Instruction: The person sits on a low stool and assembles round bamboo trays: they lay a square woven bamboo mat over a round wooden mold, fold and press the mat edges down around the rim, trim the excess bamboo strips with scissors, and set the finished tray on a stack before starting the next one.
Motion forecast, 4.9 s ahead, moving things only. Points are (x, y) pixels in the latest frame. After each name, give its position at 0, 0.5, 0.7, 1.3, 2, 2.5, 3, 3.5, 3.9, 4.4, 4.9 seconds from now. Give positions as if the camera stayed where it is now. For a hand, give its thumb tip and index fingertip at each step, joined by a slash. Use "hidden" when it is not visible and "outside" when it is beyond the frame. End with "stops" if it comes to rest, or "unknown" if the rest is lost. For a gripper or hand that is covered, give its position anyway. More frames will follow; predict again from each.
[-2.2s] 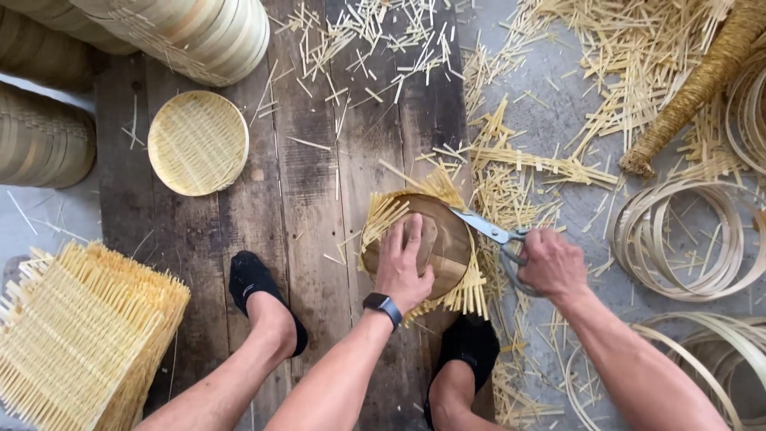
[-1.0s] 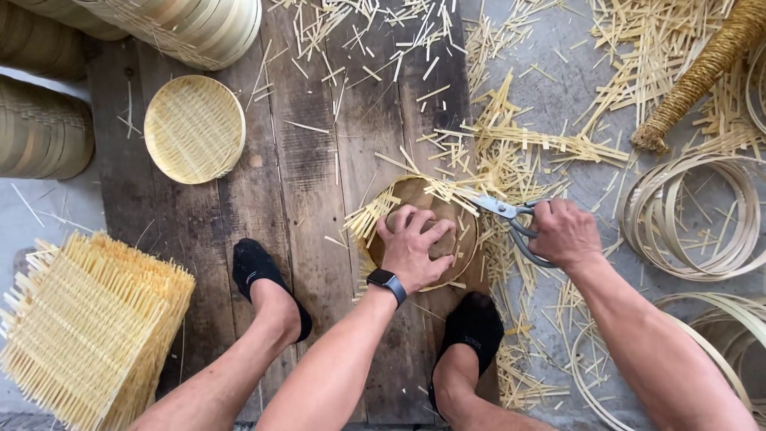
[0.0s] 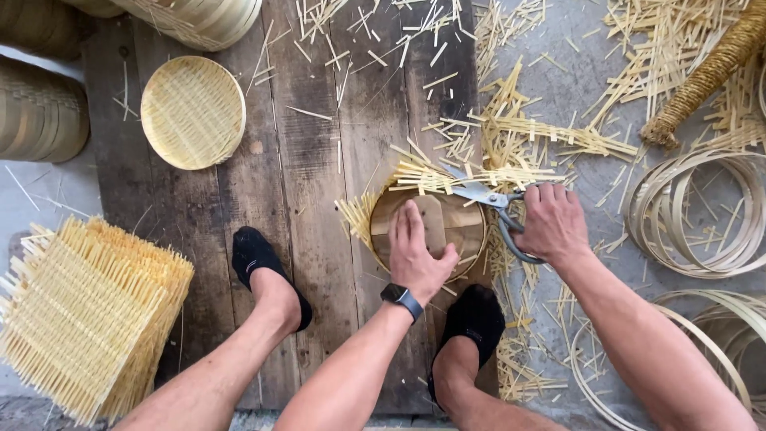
large metal scissors: (496, 200) (495, 204) (507, 205) (491, 201) (488, 200) (489, 204) (509, 206) (572, 180) stops
round wooden mold with handle: (427, 232) (428, 233) (425, 230) (423, 233) (422, 230) (422, 234) (422, 240) (430, 240) (444, 244) (436, 253) (429, 237)
round woven bamboo tray: (426, 232) (427, 233) (424, 230) (423, 233) (422, 231) (422, 234) (422, 240) (430, 239) (444, 244) (436, 253) (429, 237)
left hand: (446, 245)/(407, 200) (444, 252)/(411, 200) (436, 254)/(415, 197) (427, 257)/(436, 200) (450, 261)/(442, 233) (440, 271)/(444, 245) (425, 285)/(439, 257) (421, 177)/(415, 180) (455, 183)/(449, 183) (391, 231)/(384, 229) (397, 264)/(403, 259)
right hand: (507, 226)/(536, 205) (525, 218)/(538, 212) (528, 218)/(543, 213) (509, 220)/(531, 203) (503, 225)/(529, 196) (507, 224)/(530, 200) (518, 218)/(537, 219) (484, 225)/(491, 217) (490, 223)/(495, 224) (491, 256)/(495, 258) (471, 263)/(470, 265)

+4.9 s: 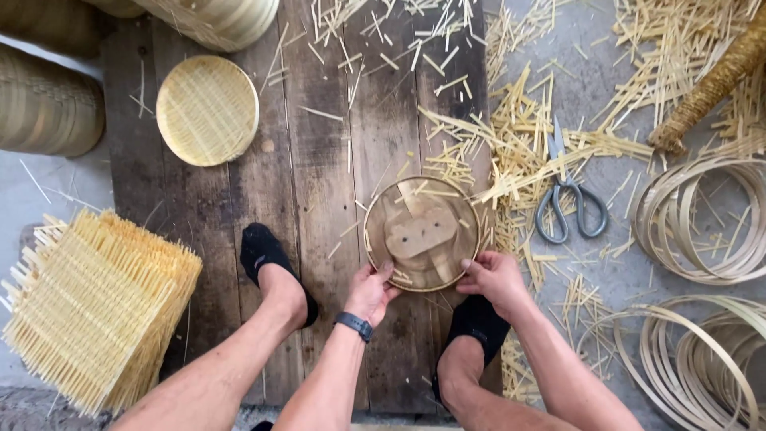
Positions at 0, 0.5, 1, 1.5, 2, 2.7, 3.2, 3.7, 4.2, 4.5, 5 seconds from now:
round wooden mold with handle: (423, 233) (419, 232) (440, 222) (545, 247) (476, 239) (461, 236) (401, 212) (405, 203) hidden hidden hidden
round woven bamboo tray: (423, 233) (415, 232) (425, 208) (389, 215) (307, 147) (202, 108) (216, 101) stops
woven bamboo mat: (86, 314) (86, 314) (86, 314) (86, 314) (86, 314) (86, 314) (57, 323) (9, 341) (394, 229) (385, 226) (390, 217)
left hand: (390, 259)/(396, 255) (379, 233)/(379, 221) (395, 232)/(395, 202) (367, 201)/(347, 186) (317, 211)/(324, 198) (227, 161)/(229, 151) (161, 295)/(63, 246) (7, 273)/(6, 283) (417, 307)/(422, 268) (337, 232)/(330, 219) (347, 222)/(340, 208)
right hand: (463, 258)/(462, 260) (429, 270)/(465, 201) (437, 229)/(443, 222) (586, 268)/(550, 226) (509, 262)/(479, 234) (509, 244)/(484, 237) (428, 240)/(417, 244) (466, 246)/(457, 246) (449, 231)/(456, 219) (439, 225)/(454, 214) (664, 214)/(684, 216)

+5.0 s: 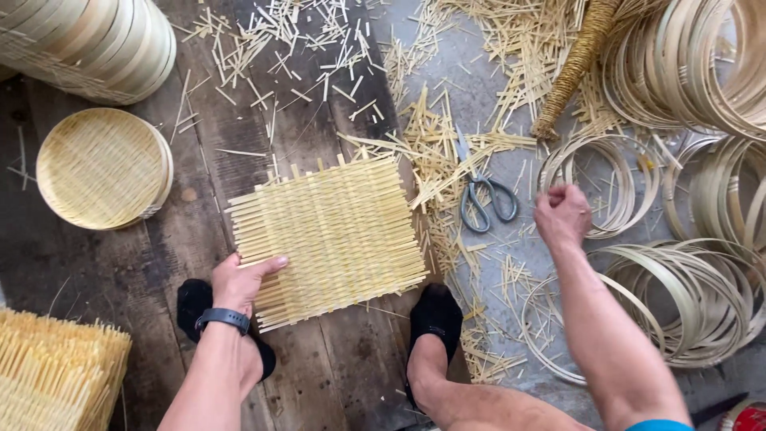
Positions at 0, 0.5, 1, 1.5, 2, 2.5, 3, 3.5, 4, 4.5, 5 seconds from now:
thin bamboo hoop: hidden hidden hidden (596, 195) (526, 190) (365, 191) (337, 220) (333, 229) (333, 228) (338, 234) (327, 236)
left hand: (283, 259)/(272, 246) (280, 262)/(220, 246) (243, 255)/(160, 253) (234, 267)/(162, 265) (449, 244)/(433, 182) (258, 208)/(281, 210) (247, 222)/(269, 233) (274, 246)/(271, 242) (274, 238)/(272, 234) (280, 241)/(273, 239) (280, 223)/(273, 209)
right hand: (541, 191)/(553, 190) (553, 214)/(558, 210) (547, 228)/(553, 216) (553, 218)/(557, 214) (574, 222)/(569, 218) (450, 137)/(427, 172) (413, 166)/(394, 191) (382, 212)/(383, 199) (382, 207)/(387, 196) (383, 210)/(390, 199) (345, 236)/(354, 188)

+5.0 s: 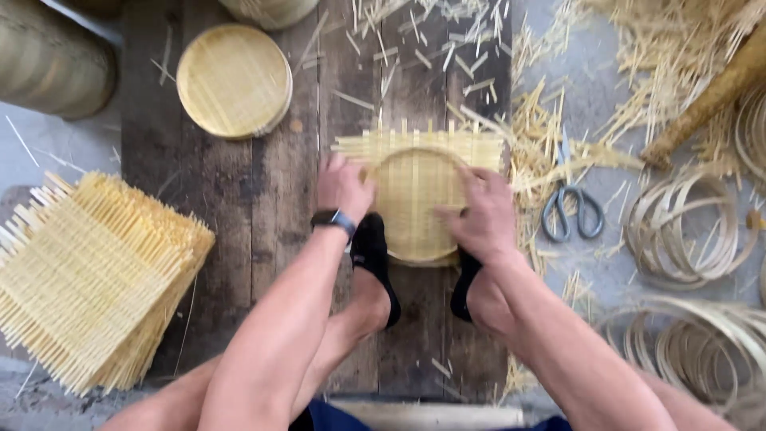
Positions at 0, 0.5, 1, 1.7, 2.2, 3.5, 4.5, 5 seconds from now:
large metal scissors: (566, 187) (566, 187) (566, 187) (566, 187) (566, 187) (553, 221) (523, 212) (518, 199)
round wooden mold with handle: hidden hidden hidden hidden (441, 196) (436, 202) (441, 215) (448, 217)
woven bamboo mat: (416, 198) (429, 190) (423, 190) (440, 164) (450, 192) (447, 198) (453, 214) (457, 220)
thin bamboo hoop: (416, 205) (429, 199) (421, 200) (434, 167) hidden hidden hidden hidden
left hand: (374, 179)/(370, 165) (424, 143)/(424, 140) (417, 142)/(420, 145) (445, 144)/(439, 114) (460, 241)/(445, 194) (444, 224)/(450, 178) (446, 236)/(454, 186) (429, 238)/(466, 203)
right hand: (438, 210)/(461, 166) (390, 253)/(395, 204) (440, 148)/(444, 124) (605, 136)/(603, 135) (558, 234)/(585, 216) (503, 235)/(503, 247) (525, 230)/(542, 226) (521, 220)/(540, 200)

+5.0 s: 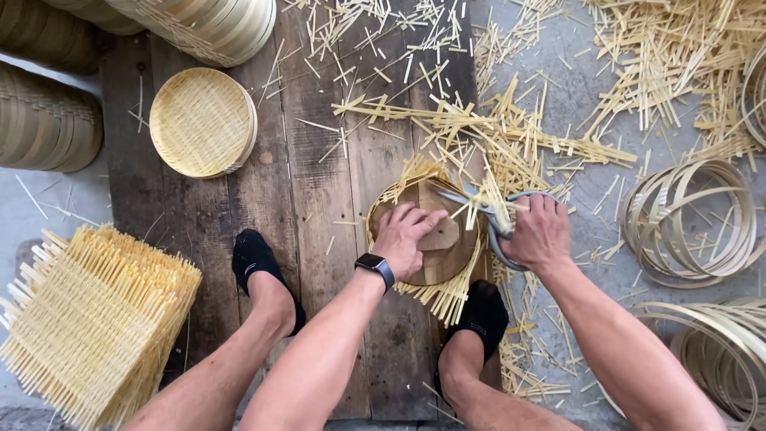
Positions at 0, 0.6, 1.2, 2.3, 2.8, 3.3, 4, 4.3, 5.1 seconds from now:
round wooden mold with handle: (425, 231) (418, 234) (420, 234) (409, 236) (408, 235) (412, 234) (412, 231) (412, 236) (417, 241)
woven bamboo mat: (427, 237) (415, 236) (415, 235) (406, 234) (407, 232) (412, 232) (412, 231) (412, 236) (417, 241)
left hand: (407, 254)/(442, 216) (438, 270)/(439, 240) (441, 253)/(416, 199) (416, 258)/(414, 204) (401, 254)/(420, 205) (441, 258)/(429, 224) (444, 259)/(432, 220) (428, 264)/(435, 241) (424, 255)/(442, 211)
right hand: (505, 227)/(524, 204) (528, 222)/(535, 219) (497, 223)/(522, 205) (512, 224)/(520, 217) (506, 223)/(525, 210) (486, 221)/(512, 202) (513, 217)/(529, 211) (515, 219)/(526, 211) (493, 223)/(514, 209)

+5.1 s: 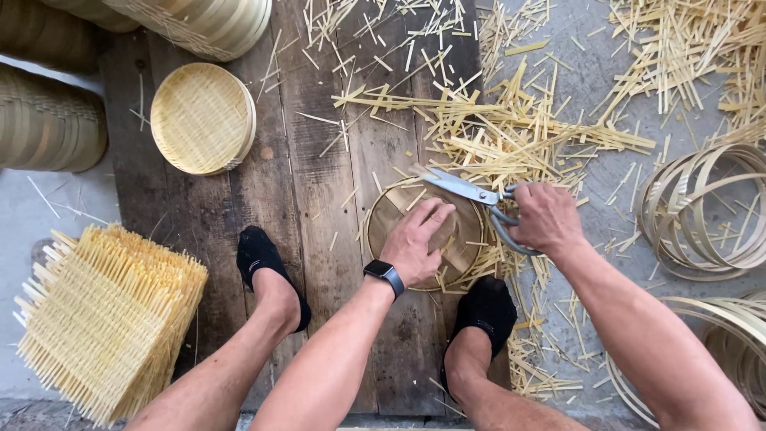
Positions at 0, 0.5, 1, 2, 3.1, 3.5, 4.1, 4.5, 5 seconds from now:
large metal scissors: (492, 199) (583, 172) stops
round wooden mold with handle: (426, 233) (427, 235) (442, 242) (430, 220) (539, 227) (542, 229) (502, 242) (490, 247) (426, 231)
woven bamboo mat: (426, 233) (428, 235) (443, 241) (429, 222) (408, 242) (409, 226) (189, 119) (200, 118) (194, 121)
left hand: (433, 249)/(452, 204) (404, 181)/(393, 176) (453, 185)/(443, 189) (404, 258)/(406, 251) (362, 207)/(369, 216) (411, 291)/(422, 267) (228, 175)/(231, 157) (235, 173)/(239, 158) (371, 224)/(378, 221)
right hand: (505, 215)/(527, 200) (538, 209)/(560, 193) (489, 224)/(495, 228) (474, 242)/(477, 240) (561, 248)/(556, 224) (567, 248)/(566, 227) (517, 258)/(525, 227) (505, 260)/(512, 229) (477, 219)/(456, 206)

